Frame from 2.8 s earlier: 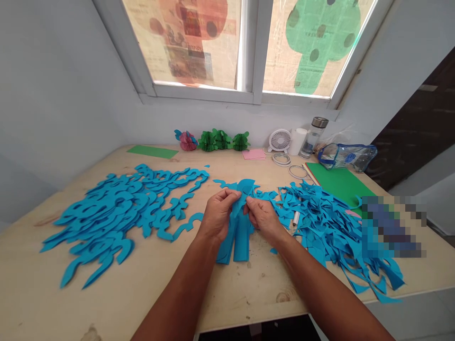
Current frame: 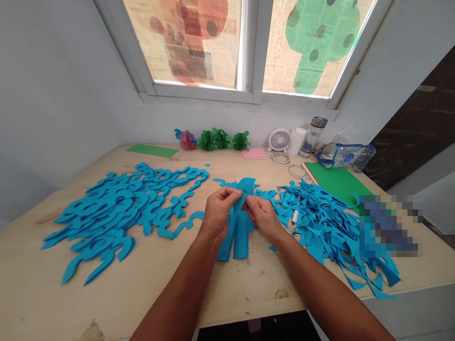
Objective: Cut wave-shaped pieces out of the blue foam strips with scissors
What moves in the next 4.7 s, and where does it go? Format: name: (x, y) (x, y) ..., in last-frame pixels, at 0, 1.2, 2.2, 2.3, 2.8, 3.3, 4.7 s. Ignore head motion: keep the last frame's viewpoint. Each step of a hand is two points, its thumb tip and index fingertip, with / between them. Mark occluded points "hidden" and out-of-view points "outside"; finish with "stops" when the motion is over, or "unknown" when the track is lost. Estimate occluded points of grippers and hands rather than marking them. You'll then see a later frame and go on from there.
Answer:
small dark scissors: (245, 201) (247, 201) (249, 200) (249, 200) (249, 200) (254, 193) (248, 199)
left hand: (243, 192)/(239, 198) (243, 189)/(238, 192) (248, 192)/(243, 195) (248, 192)/(243, 195) (248, 193)/(245, 195) (242, 190)/(236, 193) (243, 192)/(242, 186)
right hand: (247, 195)/(244, 212) (247, 196)/(245, 213) (249, 194)/(249, 212) (249, 194)/(249, 211) (250, 194)/(250, 212) (253, 191)/(250, 203) (249, 192)/(243, 211)

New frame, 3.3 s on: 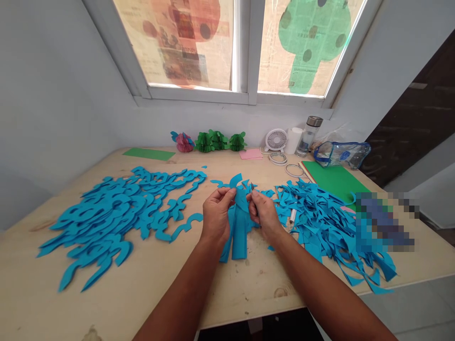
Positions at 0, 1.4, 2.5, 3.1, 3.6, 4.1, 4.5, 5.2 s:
small dark scissors: (251, 193) (245, 200) stops
left hand: (238, 190)/(232, 194) (240, 192)/(239, 186) (241, 192)/(240, 186) (241, 192)/(240, 187) (241, 192)/(240, 187) (240, 191)/(240, 187) (238, 191)/(239, 191) (236, 189)/(232, 190)
right hand: (249, 191)/(247, 203) (245, 192)/(241, 212) stops

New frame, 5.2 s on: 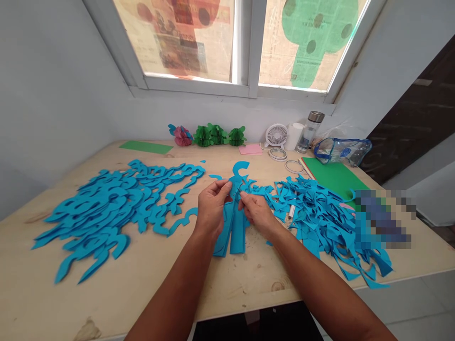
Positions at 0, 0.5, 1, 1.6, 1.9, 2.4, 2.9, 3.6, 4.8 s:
left hand: (235, 183)/(231, 185) (238, 186)/(233, 187) (239, 186)/(234, 188) (238, 186)/(234, 188) (238, 185)/(234, 188) (238, 185)/(234, 188) (240, 186)/(234, 189) (240, 187)/(235, 189) (239, 189)/(236, 193)

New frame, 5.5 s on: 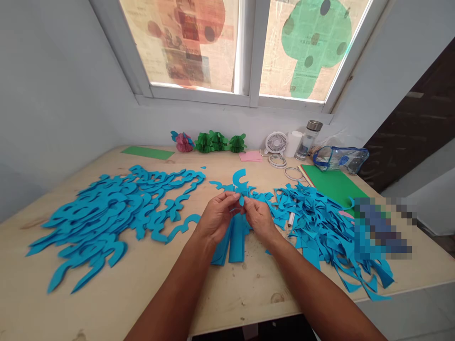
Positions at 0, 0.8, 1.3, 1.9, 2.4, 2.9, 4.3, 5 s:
small dark scissors: (243, 204) (246, 203) (247, 203) (257, 192) (256, 199) (262, 196) (259, 199) (256, 199)
wave-shaped blue foam piece: (240, 187) (240, 186) (239, 186) (238, 187) (234, 190) (211, 185) hidden (184, 203)
rectangular blue foam strip: hidden hidden hidden hidden hidden (220, 218) (215, 215) (241, 195)
left hand: (243, 197)/(237, 200) (245, 196)/(240, 200) (246, 196)/(241, 199) (243, 196)/(236, 197) (245, 195)/(240, 199) (223, 187)/(217, 190) (216, 205)/(213, 192) (243, 196)/(238, 199)
right hand: (244, 197)/(243, 215) (246, 196)/(246, 214) (247, 196)/(246, 215) (254, 190)/(250, 201) (245, 200)/(247, 206) (254, 196)/(255, 202) (252, 199)/(248, 201) (246, 201)/(248, 207)

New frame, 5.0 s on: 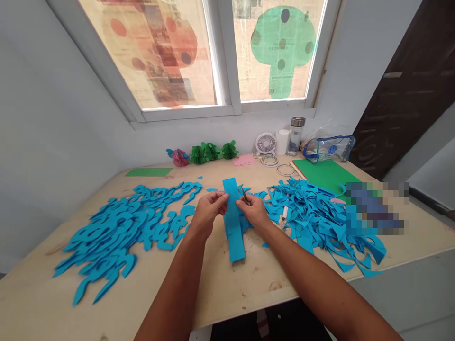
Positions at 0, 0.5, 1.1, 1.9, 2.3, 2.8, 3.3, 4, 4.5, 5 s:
small dark scissors: (246, 198) (245, 195) (241, 204) (240, 202) (240, 202) (239, 201) (238, 199) (235, 198) stops
rectangular blue foam strip: (231, 196) (220, 182) (216, 189) stops
left hand: (232, 196)/(228, 200) (227, 189)/(220, 194) (229, 190)/(227, 194) (229, 192)/(230, 193) (230, 192)/(230, 195) (230, 192)/(229, 194) (230, 191)/(228, 195) (229, 191)/(228, 196) (232, 193)/(228, 207) (231, 192)/(228, 207)
right hand: (235, 201)/(239, 207) (243, 190)/(239, 200) (237, 193)/(234, 206) (237, 192)/(236, 205) (238, 192)/(236, 206) (238, 191)/(234, 206) (238, 191)/(235, 206) (235, 192)/(234, 209) stops

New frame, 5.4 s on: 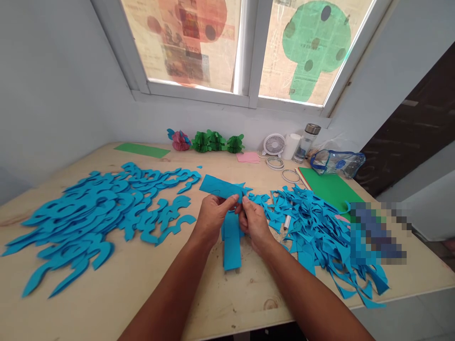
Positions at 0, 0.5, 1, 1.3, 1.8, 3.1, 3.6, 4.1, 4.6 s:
rectangular blue foam strip: (223, 189) (222, 187) (222, 188) (224, 186) (225, 187) (228, 185) (231, 186) stops

